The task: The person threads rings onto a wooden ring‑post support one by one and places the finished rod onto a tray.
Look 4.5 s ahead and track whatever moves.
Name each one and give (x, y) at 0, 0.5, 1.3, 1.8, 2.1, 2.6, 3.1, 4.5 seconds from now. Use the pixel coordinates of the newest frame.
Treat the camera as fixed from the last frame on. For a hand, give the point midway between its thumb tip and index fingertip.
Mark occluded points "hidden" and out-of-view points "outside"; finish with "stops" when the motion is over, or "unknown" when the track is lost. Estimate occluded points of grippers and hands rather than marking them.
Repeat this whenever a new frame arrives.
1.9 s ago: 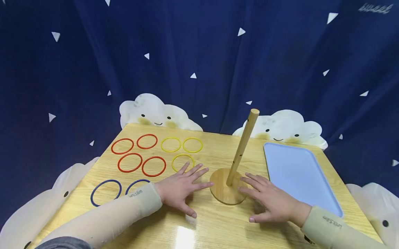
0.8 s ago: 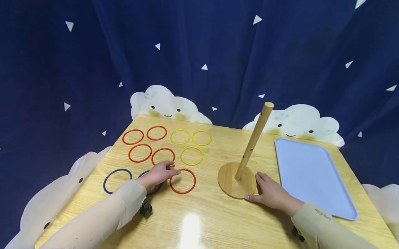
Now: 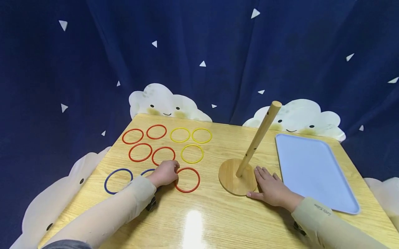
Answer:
red ring: (187, 180) (185, 182) (194, 193) (191, 189) (191, 179) (210, 153) (237, 107) (234, 167)
left hand: (178, 173) (178, 176) (190, 185) (188, 178) (188, 168) (202, 144) (221, 106) (227, 161)

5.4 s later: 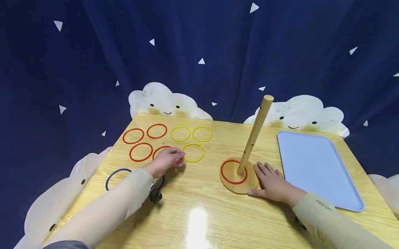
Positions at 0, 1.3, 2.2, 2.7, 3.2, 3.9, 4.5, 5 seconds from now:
blue ring: (152, 182) (152, 182) (154, 183) (178, 152) (214, 116) (259, 100) (255, 122) (254, 132)
left hand: (186, 154) (147, 171) (147, 179) (168, 150) (198, 113) (238, 96) (238, 117) (240, 127)

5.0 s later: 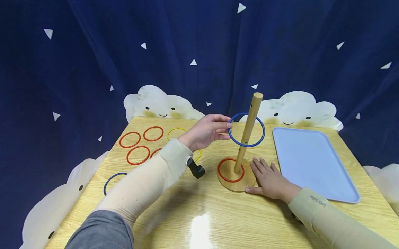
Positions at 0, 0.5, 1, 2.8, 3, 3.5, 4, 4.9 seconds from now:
blue ring: (246, 129) (233, 160) (229, 169) stops
blue ring: (118, 185) (118, 185) (118, 185) (118, 185) (118, 185) (118, 184) (118, 176) (156, 117)
left hand: (232, 125) (225, 154) (221, 162) (105, 176) (105, 177) (108, 185) (110, 181) (148, 122)

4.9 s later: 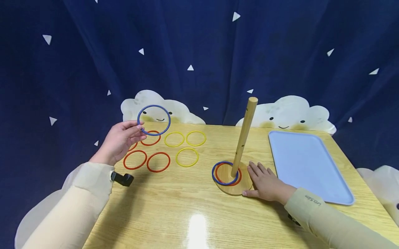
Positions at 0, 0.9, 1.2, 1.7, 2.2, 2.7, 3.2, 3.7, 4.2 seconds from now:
blue ring: (154, 120) (239, 92) (239, 82) (251, 105) (236, 137) (230, 162) (227, 167) stops
left hand: (145, 125) (224, 97) (224, 90) (235, 108) (225, 138) (220, 160) (219, 165) (207, 150) (178, 143)

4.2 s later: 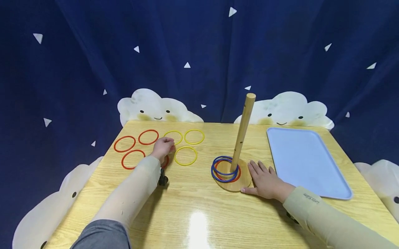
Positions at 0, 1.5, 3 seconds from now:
yellow ring: (186, 156) (188, 160) (229, 75)
left hand: (176, 141) (178, 156) (214, 75)

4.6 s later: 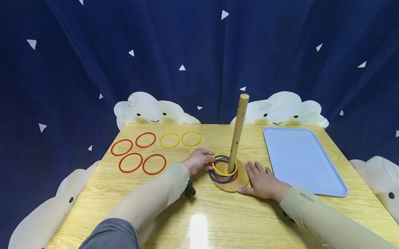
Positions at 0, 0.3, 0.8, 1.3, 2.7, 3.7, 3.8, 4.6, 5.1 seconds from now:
red ring: (154, 165) (154, 165) (154, 165) (154, 165) (156, 171) (170, 152) (175, 144) (215, 89) (242, 101)
left hand: (217, 157) (217, 159) (189, 146) (147, 146) (146, 173) (164, 152) (167, 145) (201, 92) (226, 101)

